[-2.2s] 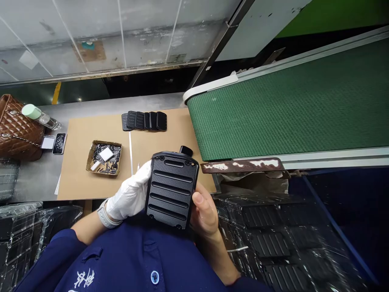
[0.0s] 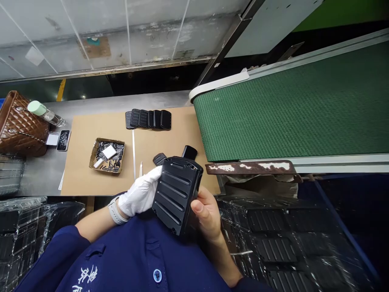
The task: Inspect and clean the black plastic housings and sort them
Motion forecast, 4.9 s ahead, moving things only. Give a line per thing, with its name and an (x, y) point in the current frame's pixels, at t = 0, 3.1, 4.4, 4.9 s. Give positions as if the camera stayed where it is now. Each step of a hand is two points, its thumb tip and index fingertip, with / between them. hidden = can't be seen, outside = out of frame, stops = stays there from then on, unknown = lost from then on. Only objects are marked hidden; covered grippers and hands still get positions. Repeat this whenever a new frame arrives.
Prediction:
black ribbed housing with glossy interior: (159, 160) (158, 166) (118, 164) (115, 161)
right hand: (194, 200)/(182, 199) (159, 171)/(155, 170) (128, 165)/(128, 161) (134, 151)/(132, 153)

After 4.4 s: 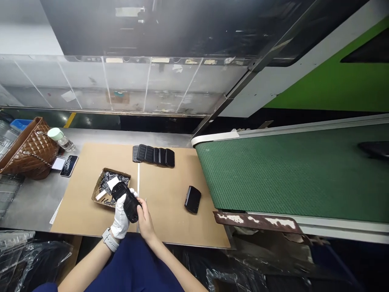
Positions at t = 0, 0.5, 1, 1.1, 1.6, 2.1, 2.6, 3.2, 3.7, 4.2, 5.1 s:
black ribbed housing with glossy interior: (126, 201) (121, 195) (118, 190) (117, 189) (121, 176) (112, 179) (111, 179) (114, 179) (114, 180) (109, 186) (115, 178)
black ribbed plastic cover: (170, 157) (170, 157) (171, 159) (171, 159) (148, 161) (141, 172) (143, 172) (143, 172) (144, 174) (151, 178) (142, 172)
right hand: (136, 204)/(135, 198) (142, 188)/(139, 190) unknown

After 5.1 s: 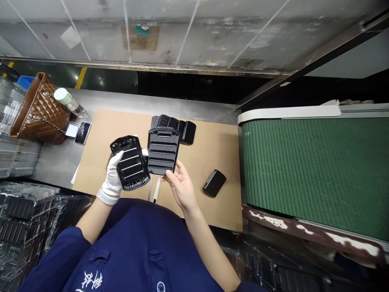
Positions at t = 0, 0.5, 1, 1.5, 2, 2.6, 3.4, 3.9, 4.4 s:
black ribbed housing with glossy interior: (131, 162) (132, 163) (133, 164) (133, 164) (127, 167) (111, 194) (121, 230) (123, 229) (136, 211)
black ribbed plastic cover: (163, 151) (160, 155) (159, 156) (159, 157) (170, 157) (195, 157) (201, 156) (201, 153) (204, 140)
left hand: (124, 149)/(138, 141) (127, 151)/(140, 150) (129, 153)/(141, 152) (128, 152)/(140, 152) (124, 156)/(132, 154) (106, 185)/(114, 182) (117, 220)/(122, 214) (118, 216)/(123, 212) (127, 200)/(139, 197)
right hand: (167, 170)/(168, 156) (163, 171)/(165, 159) (164, 171)/(165, 161) (163, 172)/(164, 161) (173, 166)/(174, 162) (196, 164)/(199, 161) (203, 164)/(203, 160) (204, 159)/(203, 157) (212, 164)/(217, 160)

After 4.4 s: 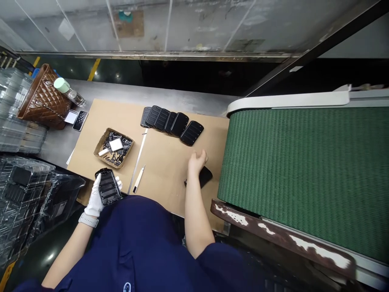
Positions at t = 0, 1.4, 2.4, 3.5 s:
black ribbed housing with glossy interior: (108, 187) (111, 164) (130, 155) (127, 164)
black curved plastic housing: (204, 176) (163, 151) (157, 156) (178, 175)
left hand: (101, 175)/(113, 176) (98, 152)/(117, 153) (121, 144)/(128, 143) (126, 156)/(128, 155)
right hand: (195, 155)/(203, 152) (170, 153)/(165, 152) (165, 158)/(159, 157) (228, 232)/(224, 226)

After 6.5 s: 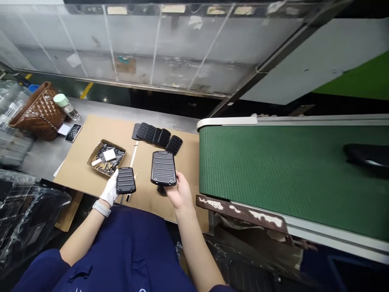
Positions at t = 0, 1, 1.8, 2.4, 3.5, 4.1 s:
black ribbed housing with glossy interior: (126, 180) (119, 185) (121, 184) (121, 186) (119, 187) (107, 191)
black curved plastic housing: (163, 168) hidden (158, 173) (158, 175) (156, 169) (164, 179)
left hand: (118, 169)/(127, 170) (112, 176)/(120, 177) (113, 174)/(121, 175) (114, 175)/(121, 176) (113, 177)/(121, 178) (102, 183)/(108, 182)

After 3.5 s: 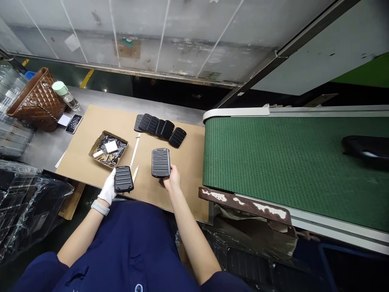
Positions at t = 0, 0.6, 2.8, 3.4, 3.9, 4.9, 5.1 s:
black ribbed housing with glossy interior: (123, 179) (112, 183) hidden (114, 178) (86, 154) (88, 137) (64, 144)
black ribbed plastic cover: (177, 137) (180, 137) (169, 124) stops
black curved plastic housing: (161, 162) (168, 170) stops
left hand: (117, 169)/(125, 170) (105, 175)/(112, 174) unknown
right hand: (170, 161)/(168, 164) (187, 136)/(185, 137) (179, 127)/(180, 127) (121, 162)/(117, 163) (89, 170)/(88, 168) (91, 132)/(95, 135) (87, 156)/(89, 163)

